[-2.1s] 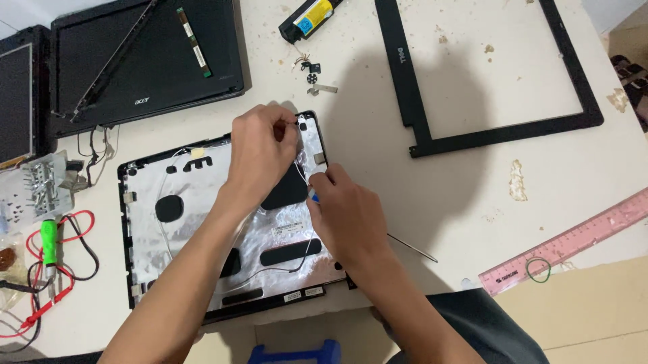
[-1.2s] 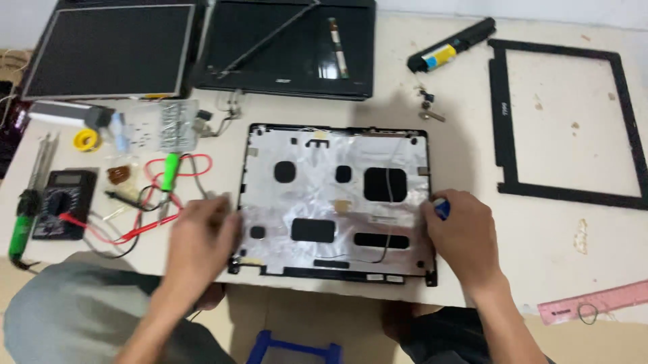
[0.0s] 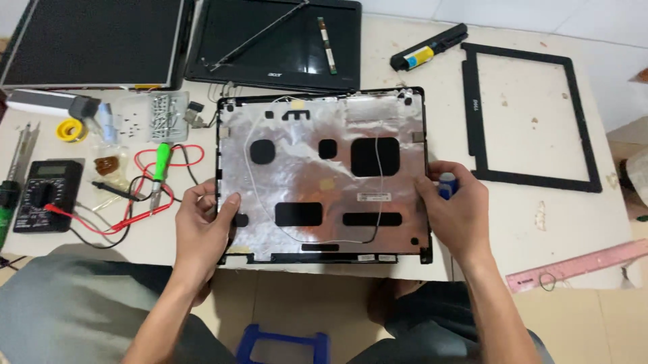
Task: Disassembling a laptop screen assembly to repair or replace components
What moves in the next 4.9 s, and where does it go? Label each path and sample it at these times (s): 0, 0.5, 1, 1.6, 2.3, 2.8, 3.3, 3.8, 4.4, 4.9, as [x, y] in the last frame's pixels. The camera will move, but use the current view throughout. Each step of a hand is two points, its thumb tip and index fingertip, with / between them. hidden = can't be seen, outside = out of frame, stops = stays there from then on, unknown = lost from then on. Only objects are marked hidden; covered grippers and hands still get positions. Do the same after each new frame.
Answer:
foil-lined laptop screen back cover: [323, 176] [332, 179] [343, 189] [361, 190] [359, 190] [342, 194] [342, 193] [343, 186] stops
blue-handled screwdriver: [446, 188] [469, 188] [472, 203] [476, 213] [474, 215] [455, 215] [449, 207] [471, 197] [364, 222] [362, 234]
left hand: [235, 197]/[219, 187] [243, 189]/[227, 180] [251, 195]/[237, 187] [445, 279]/[450, 266] [450, 277]/[437, 276] [431, 274]/[429, 266] [232, 259]/[238, 244] [235, 251]/[242, 239] [238, 246]/[238, 243] [255, 255]/[256, 244]
right hand: [421, 178]/[430, 168] [438, 175]/[434, 170] [447, 190]/[441, 183] [450, 195]/[439, 200] [450, 199]/[441, 203] [437, 207]/[434, 220] [429, 201]/[431, 199] [439, 178]/[435, 175] [381, 182]/[359, 182] [383, 205]/[367, 228]

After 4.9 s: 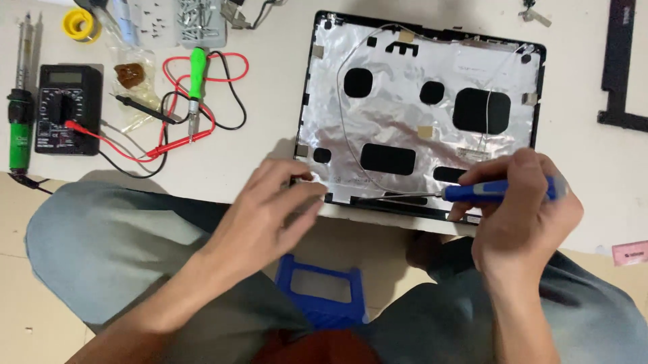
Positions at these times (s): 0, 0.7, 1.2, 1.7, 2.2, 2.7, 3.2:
foil-lined laptop screen back cover: [419, 119] [419, 119] [419, 119] [419, 119] [419, 119] [395, 140] [422, 113]
blue-handled screwdriver: [474, 191] [459, 220] [449, 219] [454, 227] [513, 309] [424, 265] [458, 301]
left hand: [320, 203]/[321, 190] [339, 197]/[344, 193] [340, 195]/[343, 189] [340, 197]/[343, 190] [325, 199]/[336, 192] [322, 251]/[324, 236] [449, 223]/[464, 149]
right hand: [521, 153]/[480, 183] [494, 189]/[477, 218] [487, 191]/[473, 215] [492, 200]/[475, 225] [555, 265]/[548, 290] [407, 239]/[421, 273] [425, 258]/[436, 309]

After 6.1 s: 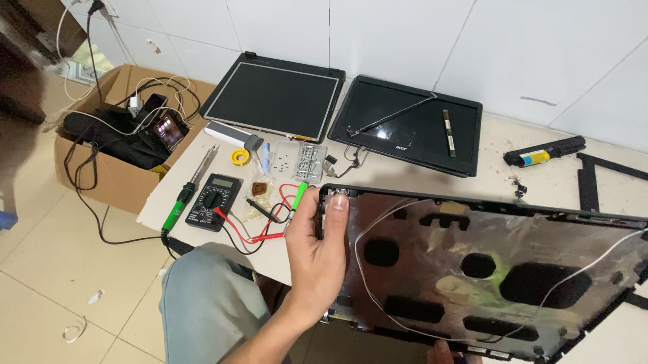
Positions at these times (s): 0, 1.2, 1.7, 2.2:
foil-lined laptop screen back cover: [476, 275] [487, 285] [438, 285] [505, 299]
left hand: [337, 199]/[332, 226] [334, 196]/[333, 188] [362, 227]/[322, 165] [366, 188]/[333, 149]

